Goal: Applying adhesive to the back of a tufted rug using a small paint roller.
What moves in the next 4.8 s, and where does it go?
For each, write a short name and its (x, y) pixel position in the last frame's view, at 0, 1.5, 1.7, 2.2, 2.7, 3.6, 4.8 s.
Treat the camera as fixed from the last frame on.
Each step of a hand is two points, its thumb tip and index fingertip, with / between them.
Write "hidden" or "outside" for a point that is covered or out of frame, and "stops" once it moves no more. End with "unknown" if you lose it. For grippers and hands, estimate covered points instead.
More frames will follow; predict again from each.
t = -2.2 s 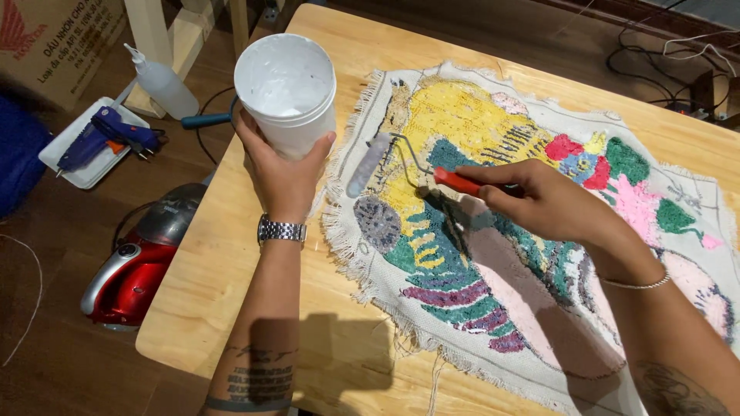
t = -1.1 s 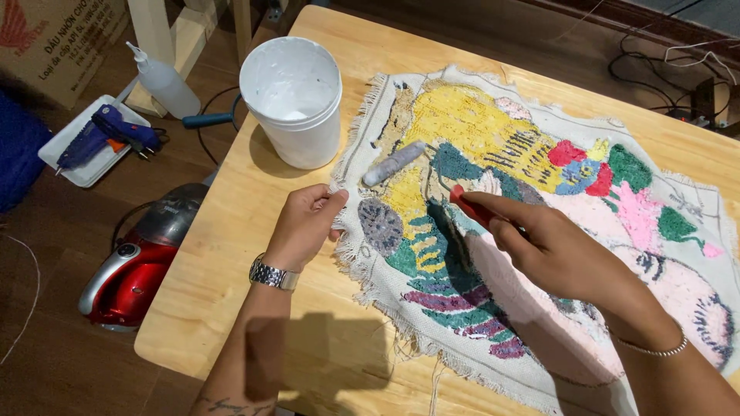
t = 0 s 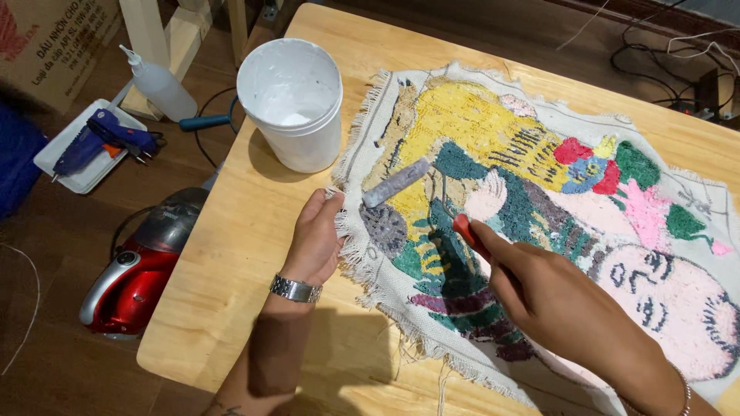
small paint roller with red handle: (454, 215) (487, 218) (529, 240) (524, 264) (539, 269) (559, 288) (561, 288)
left hand: (340, 194)/(348, 186) (337, 191)/(344, 182) (330, 187)/(341, 189) (375, 289)/(365, 286) (377, 292)/(359, 295) (375, 292)/(355, 295) (371, 291)/(358, 292)
right hand: (484, 266)/(462, 211) (534, 249)/(504, 215) (589, 273)/(569, 246) (579, 288)/(547, 266) (596, 291)/(563, 271) (637, 312)/(605, 295) (627, 314)/(596, 289)

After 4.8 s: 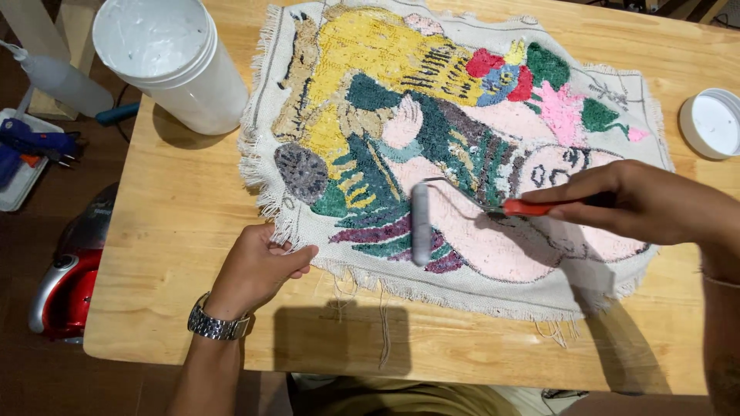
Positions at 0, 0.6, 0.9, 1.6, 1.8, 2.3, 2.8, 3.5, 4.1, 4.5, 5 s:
small paint roller with red handle: (496, 209) (520, 218) (522, 224) (533, 225) (531, 217) (520, 218) (487, 212) (411, 204) (438, 208) (423, 185) (407, 200)
right hand: (555, 220)/(527, 203) (588, 234)/(564, 218) (586, 247)/(550, 224) (601, 244)/(576, 234) (597, 237)/(562, 219) (578, 242)/(548, 218) (549, 235)/(515, 211) (454, 231)/(428, 200) (482, 237)/(457, 206) (473, 215)/(453, 186) (455, 226)/(432, 194)

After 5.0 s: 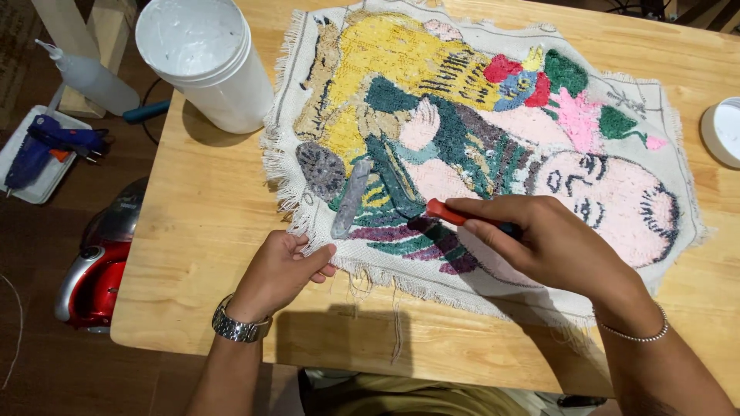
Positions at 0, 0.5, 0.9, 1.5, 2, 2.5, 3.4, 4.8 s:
white plastic adhesive jar: (206, 64) (206, 64) (206, 64) (206, 64) (206, 64) (206, 64) (227, 55) outside
small paint roller with red handle: (422, 205) (432, 198) (490, 216) (501, 210) (458, 178) (444, 140) (526, 122) (632, 141)
left hand: (332, 248)/(327, 259) (333, 248)/(327, 264) (339, 257)/(328, 270) (310, 231)/(309, 250) (318, 248)/(312, 267) (337, 267)/(326, 286) (259, 112)/(213, 54) (374, 56)/outside
right hand: (470, 231)/(447, 199) (478, 227)/(460, 199) (541, 237)/(525, 217) (555, 224)/(534, 205) (507, 182)/(483, 168) (492, 149)/(470, 136) (566, 134)/(553, 122) (684, 155)/(669, 150)

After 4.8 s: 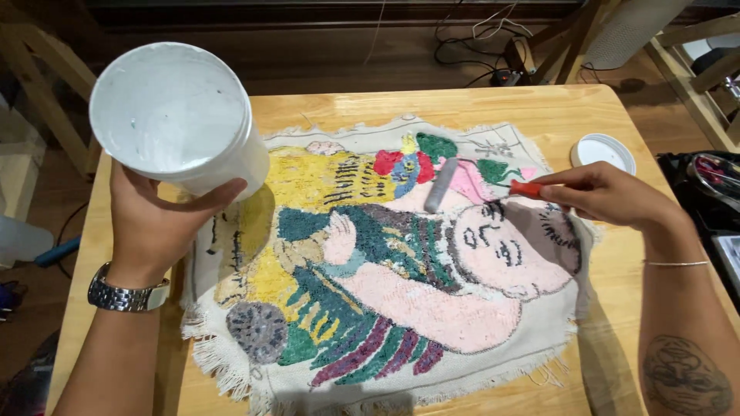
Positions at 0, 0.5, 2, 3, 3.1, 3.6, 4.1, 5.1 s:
white plastic adhesive jar: (179, 124) (256, 130) (339, 137) (315, 147) (312, 149) (298, 152) (309, 162) (343, 163)
small paint roller with red handle: (504, 186) (528, 184) (520, 216) (577, 228) (571, 240) (520, 252) (515, 253) (545, 257)
left hand: (242, 190)/(168, 118) (290, 204)/(245, 125) (350, 212)/(325, 138) (329, 222)/(307, 147) (329, 222)/(306, 149) (319, 226)/(292, 150) (334, 230)/(301, 153) (358, 234)/(327, 156)
right hand: (544, 192)/(534, 187) (567, 192)/(558, 184) (561, 226)/(554, 218) (624, 235)/(619, 232) (631, 247)/(617, 241) (560, 256)/(552, 246) (555, 260)/(548, 248) (592, 261)/(585, 255)

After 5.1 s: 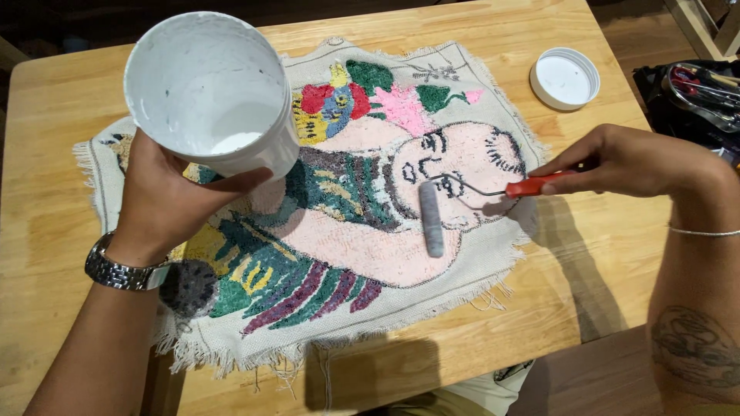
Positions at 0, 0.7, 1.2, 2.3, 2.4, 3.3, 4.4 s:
white plastic adhesive jar: (212, 97) (269, 89) (298, 84) (297, 97) (300, 96) (254, 94) (255, 89)
small paint roller with red handle: (499, 192) (459, 200) (519, 152) (525, 138) (518, 141) (496, 154) (498, 185)
left hand: (269, 183)/(220, 96) (311, 182)/(275, 89) (331, 177)/(304, 85) (327, 181)/(288, 81) (326, 180)/(288, 78) (293, 183)/(244, 79) (297, 179)/(253, 82)
right hand: (545, 191)/(540, 185) (507, 200)/(490, 191) (574, 150)/(563, 140) (570, 137)/(565, 135) (560, 145)/(556, 143) (542, 164)/(535, 154) (545, 207)/(538, 180)

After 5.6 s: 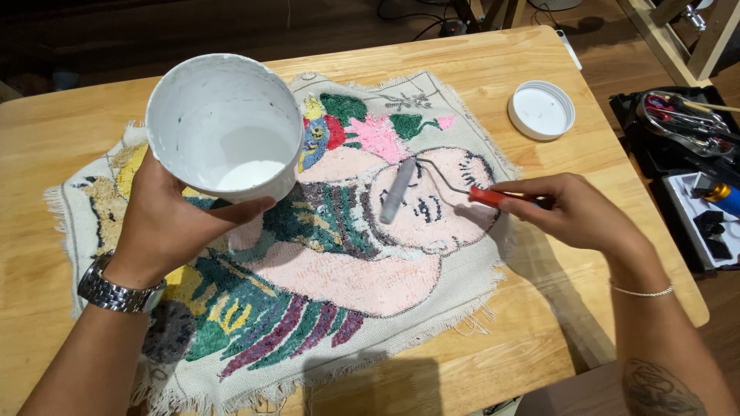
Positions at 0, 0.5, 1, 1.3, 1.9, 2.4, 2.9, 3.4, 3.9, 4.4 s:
white plastic adhesive jar: (225, 129) (205, 134) (151, 144) (85, 161) (29, 167) (2, 171) (20, 151) (71, 158) (188, 183) (180, 177)
small paint roller with red handle: (462, 192) (482, 185) (388, 164) (311, 149) (384, 142) (357, 111) (347, 132) (337, 94) (252, 189) (224, 192)
left hand: (269, 212)/(226, 129) (258, 215)/(215, 132) (218, 223)/(167, 143) (167, 235)/(97, 157) (119, 226)/(46, 165) (97, 231)/(16, 170) (112, 213)/(28, 152) (142, 216)/(37, 143) (203, 235)/(115, 138) (206, 214)/(95, 149)
right hand: (503, 210)/(497, 195) (521, 192)/(513, 180) (426, 169)/(415, 160) (346, 151)/(339, 142) (415, 140)/(411, 136) (398, 106)/(389, 100) (378, 126)/(372, 124) (386, 110)/(376, 99) (331, 206)/(285, 177) (327, 228)/(259, 179)

